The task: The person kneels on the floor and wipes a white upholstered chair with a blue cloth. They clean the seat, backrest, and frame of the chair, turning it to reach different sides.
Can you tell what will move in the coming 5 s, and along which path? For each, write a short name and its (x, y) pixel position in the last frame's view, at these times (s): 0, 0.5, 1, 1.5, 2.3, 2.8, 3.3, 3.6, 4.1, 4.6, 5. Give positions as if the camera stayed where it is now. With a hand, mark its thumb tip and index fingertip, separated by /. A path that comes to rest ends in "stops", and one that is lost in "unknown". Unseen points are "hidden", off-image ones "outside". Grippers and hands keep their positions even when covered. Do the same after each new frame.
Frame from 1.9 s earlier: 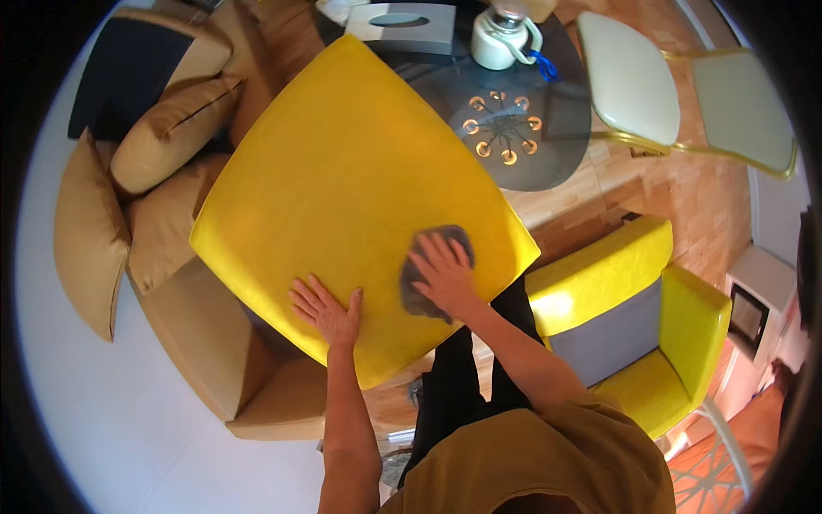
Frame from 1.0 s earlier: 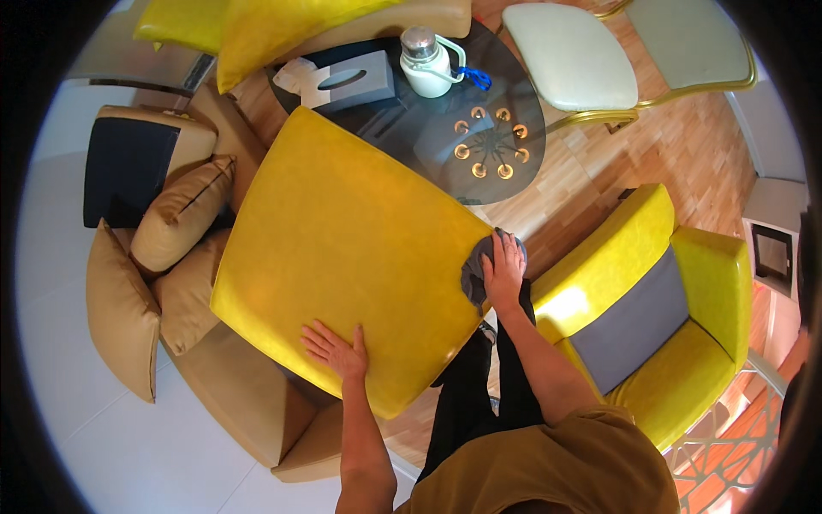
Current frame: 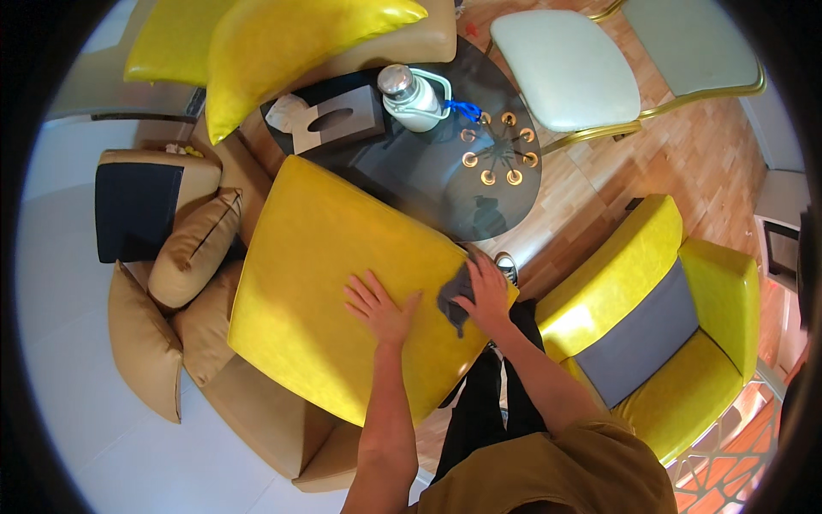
blue-gray cleaning cloth: (459, 296) (452, 270) (516, 294) (566, 323) (583, 285) (631, 216) (631, 203) (640, 148) (614, 111) (622, 97) (625, 88)
right hand: (455, 296)/(470, 261) (452, 267)/(464, 246) (514, 291)/(526, 287) (566, 326)/(576, 316) (576, 282)/(593, 277) (631, 211)/(641, 207) (630, 197)/(638, 197) (641, 146)/(645, 145) (615, 124)/(619, 98) (623, 108)/(624, 82) (628, 97)/(627, 75)

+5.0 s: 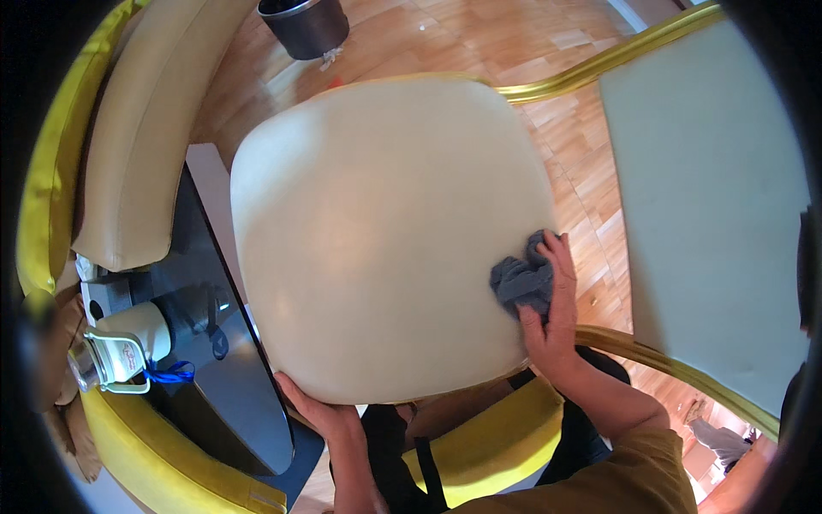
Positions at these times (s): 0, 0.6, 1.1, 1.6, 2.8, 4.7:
blue-gray cleaning cloth: (524, 279) (525, 260) (512, 233) (473, 337) (491, 347) (404, 358)
white upholstered chair with gold frame: (450, 238) (448, 243) (467, 233) (491, 248) (512, 224) (512, 221)
left hand: (274, 376)/(287, 346) (283, 363)/(303, 334) (288, 350)/(308, 306) (307, 340)/(334, 305) (378, 349)/(409, 323) (354, 364)/(382, 322)
right hand: (524, 299)/(545, 247) (525, 281)/(548, 231) (511, 247)/(537, 204) (452, 349)/(470, 329) (486, 358)/(506, 336) (413, 377)/(384, 353)

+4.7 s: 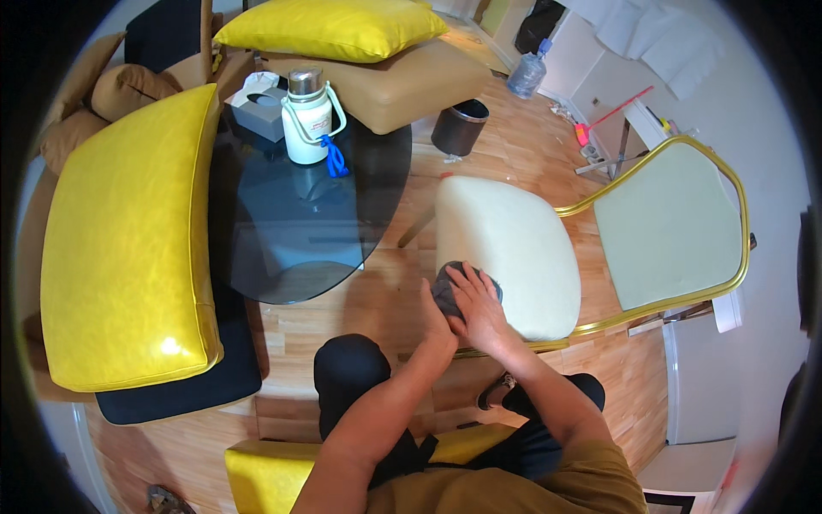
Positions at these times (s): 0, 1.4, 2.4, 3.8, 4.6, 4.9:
blue-gray cleaning cloth: (460, 289) (541, 251) (535, 199) (571, 304) (536, 333) (487, 338)
white upholstered chair with gold frame: (539, 254) (539, 272) stops
left hand: (422, 279)/(444, 277) (495, 291)/(479, 251) (491, 288)/(473, 249) (484, 289)/(478, 247) stops
right hand: (451, 314)/(450, 279) (534, 260)/(550, 246) (525, 204)/(538, 200) (562, 307)/(576, 306) (517, 338)/(550, 337) (473, 350)/(501, 335)

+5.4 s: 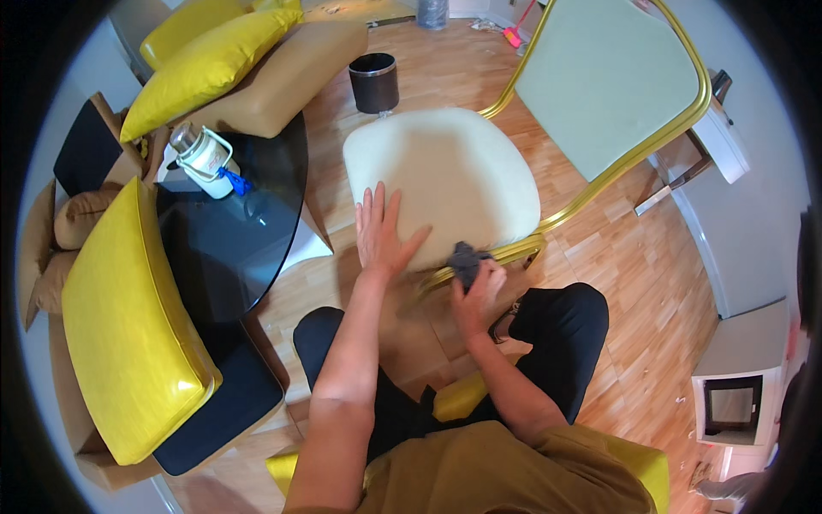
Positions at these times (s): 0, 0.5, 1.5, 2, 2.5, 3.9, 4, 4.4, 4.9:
blue-gray cleaning cloth: (466, 263) (403, 299) (406, 293) (499, 264) (486, 270) (469, 247) (470, 248) (478, 269) (481, 269)
white upholstered chair with gold frame: (478, 182) (478, 182) (478, 182) (477, 186) (473, 179) (460, 155) (461, 155) (458, 154) (457, 144)
left hand: (423, 229)/(396, 191) (427, 227)/(400, 189) (405, 220)/(382, 182) (407, 222)/(383, 183) (382, 210)/(364, 171) (404, 200)/(391, 164) (404, 200)/(391, 164) (405, 192)/(391, 161) (401, 193)/(387, 163)
right hand: (458, 281)/(478, 259) (422, 306)/(413, 293) (416, 296)/(418, 282) (505, 263)/(507, 253) (489, 280)/(504, 266) (472, 237)/(468, 241) (471, 240)/(466, 244) (480, 263)/(480, 263) (483, 267)/(477, 270)

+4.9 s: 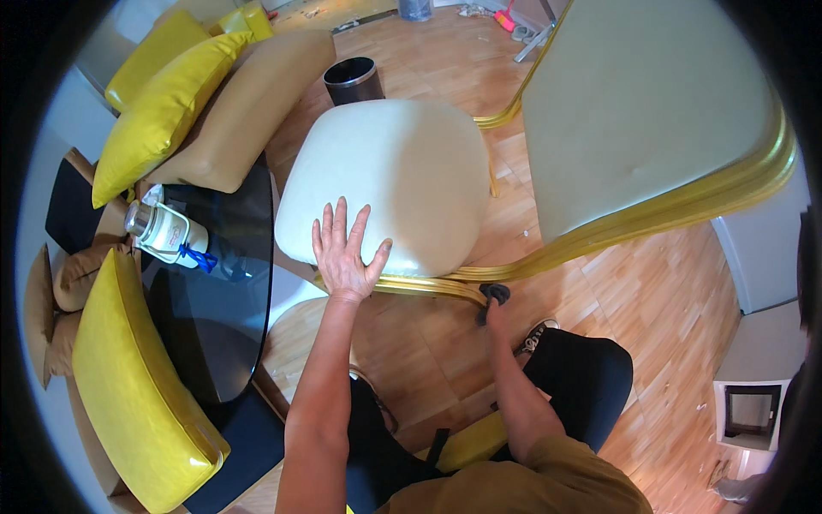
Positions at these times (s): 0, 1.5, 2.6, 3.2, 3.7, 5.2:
blue-gray cleaning cloth: (493, 298) (439, 240) (515, 250) (555, 217) (686, 117) (533, 260)
white upholstered chair with gold frame: (434, 193) (434, 193) (473, 200) (482, 196) (482, 198) (474, 193)
left hand: (389, 242)/(369, 207) (446, 260)/(420, 237) (513, 275)/(505, 253) (549, 256)/(547, 225) (665, 193)/(673, 133) (534, 284)/(523, 236)
right hand: (495, 297)/(490, 297) (603, 245)/(622, 225) (605, 226)/(605, 215) (635, 240)/(603, 211) (629, 236)/(596, 225) (542, 245)/(552, 238)

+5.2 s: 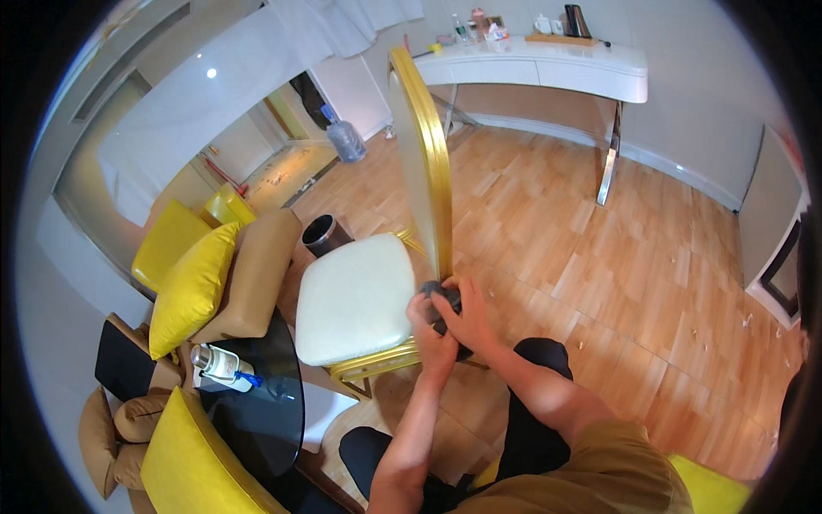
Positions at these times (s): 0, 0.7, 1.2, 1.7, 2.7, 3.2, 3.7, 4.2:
blue-gray cleaning cloth: (443, 306) (447, 218) hidden hidden (424, 344) (283, 227) (330, 226) (437, 119)
white upholstered chair with gold frame: (398, 285) (396, 286) (391, 291) (409, 288) (382, 250) (382, 231) (375, 236) (373, 239)
left hand: (458, 321)/(428, 295) (423, 250)/(430, 228) (449, 217)/(414, 182) (465, 264)/(436, 213) (354, 305)/(339, 281) (251, 257)/(278, 246) (279, 243)/(283, 246) (278, 244)/(283, 249)
right hand: (440, 293)/(449, 286) (453, 214)/(457, 187) (437, 302)/(453, 272) (442, 343)/(461, 320) (428, 331)/(439, 306) (291, 253)/(271, 208) (322, 248)/(336, 202) (418, 111)/(458, 93)

